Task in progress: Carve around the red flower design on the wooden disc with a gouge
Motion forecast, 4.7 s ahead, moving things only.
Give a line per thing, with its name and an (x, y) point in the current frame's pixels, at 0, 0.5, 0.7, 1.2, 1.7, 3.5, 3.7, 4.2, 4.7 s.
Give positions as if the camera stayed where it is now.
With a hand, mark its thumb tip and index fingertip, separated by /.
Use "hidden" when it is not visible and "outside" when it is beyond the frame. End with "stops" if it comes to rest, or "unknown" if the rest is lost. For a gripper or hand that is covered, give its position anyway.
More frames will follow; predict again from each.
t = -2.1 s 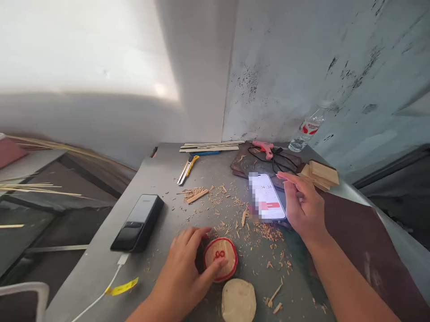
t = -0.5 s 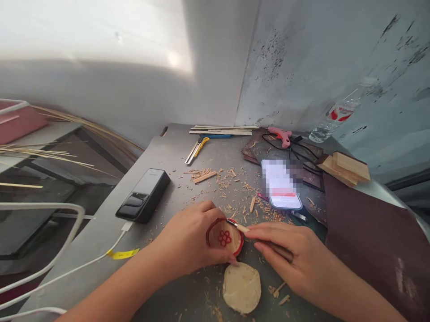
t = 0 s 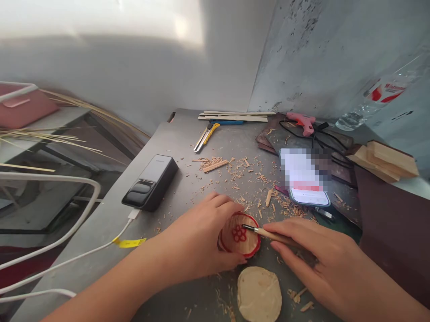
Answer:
wooden disc with red flower design: (240, 235) (240, 226) (239, 227) (239, 227) (242, 228) (239, 225) stops
wooden-handled carving gouge: (277, 238) (285, 233) (284, 235) (285, 244) (279, 240) hidden (275, 230) (281, 230) (277, 233)
left hand: (243, 257)/(247, 218) (237, 247)/(245, 207) (236, 252)/(248, 210) (239, 245)/(247, 212) (254, 249)/(238, 221) (236, 245)/(242, 220) (236, 245)/(242, 220) (237, 244)/(245, 219) (238, 244)/(246, 218)
right hand: (278, 238)/(262, 231) (283, 229)/(266, 224) (283, 233)/(265, 229) (286, 247)/(269, 241) (290, 254)/(266, 238) unknown

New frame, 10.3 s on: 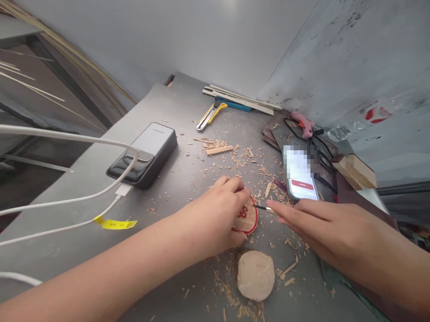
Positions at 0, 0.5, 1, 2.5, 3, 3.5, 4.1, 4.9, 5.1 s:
wooden-handled carving gouge: (279, 212) (278, 210) (277, 208) hidden hidden (281, 208) (284, 217) (272, 220) (283, 216)

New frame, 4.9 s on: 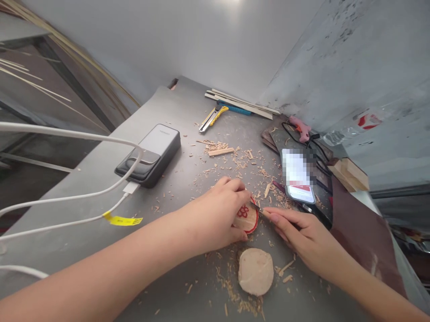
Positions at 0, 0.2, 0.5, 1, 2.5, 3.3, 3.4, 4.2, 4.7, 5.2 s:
wooden disc with red flower design: (244, 214) (245, 214) (245, 214) (244, 214) (250, 200) (254, 201) (254, 201) (246, 204) (244, 210) (256, 215)
wooden-handled carving gouge: (272, 219) (283, 215) (280, 212) (275, 213) (268, 201) (273, 213) (274, 212) (277, 220) (272, 226) (269, 230)
left hand: (248, 238)/(253, 202) (247, 237)/(254, 202) (247, 238)/(255, 202) (249, 238)/(254, 203) (253, 215)/(261, 182) (260, 176)/(257, 184) (255, 170)/(261, 183) (244, 169)/(274, 200) (242, 164)/(271, 206) (267, 178)/(270, 206)
right hand: (272, 212)/(260, 212) (279, 214)/(265, 211) (278, 211)/(262, 208) (275, 212)/(259, 208) (265, 201)/(262, 207) (266, 213)/(257, 210) (267, 214)/(258, 214) (269, 223)/(261, 223) (265, 230)/(258, 235) (267, 234)/(264, 241)

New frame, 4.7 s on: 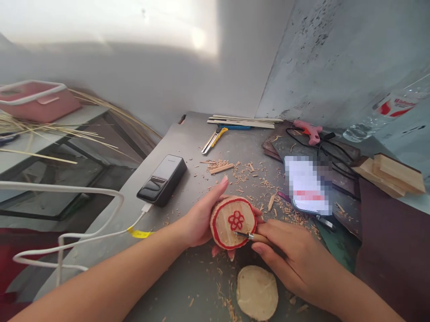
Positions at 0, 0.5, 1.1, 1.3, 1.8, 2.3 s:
wooden disc with red flower design: (234, 223) (241, 227) (218, 209) (217, 214) (221, 213) (224, 222)
wooden-handled carving gouge: (265, 240) (259, 243) (263, 240) (267, 230) (236, 193) (237, 198)
left hand: (228, 179)/(265, 218) (242, 190)/(261, 217) (219, 184)/(237, 204) (222, 192)/(232, 200) (224, 209)/(227, 193) (224, 240)/(232, 205)
right hand: (256, 243)/(253, 249) (254, 246)/(257, 256) (259, 239)/(260, 236) (268, 231)/(270, 227) (228, 178)/(244, 195) (225, 186)/(243, 182)

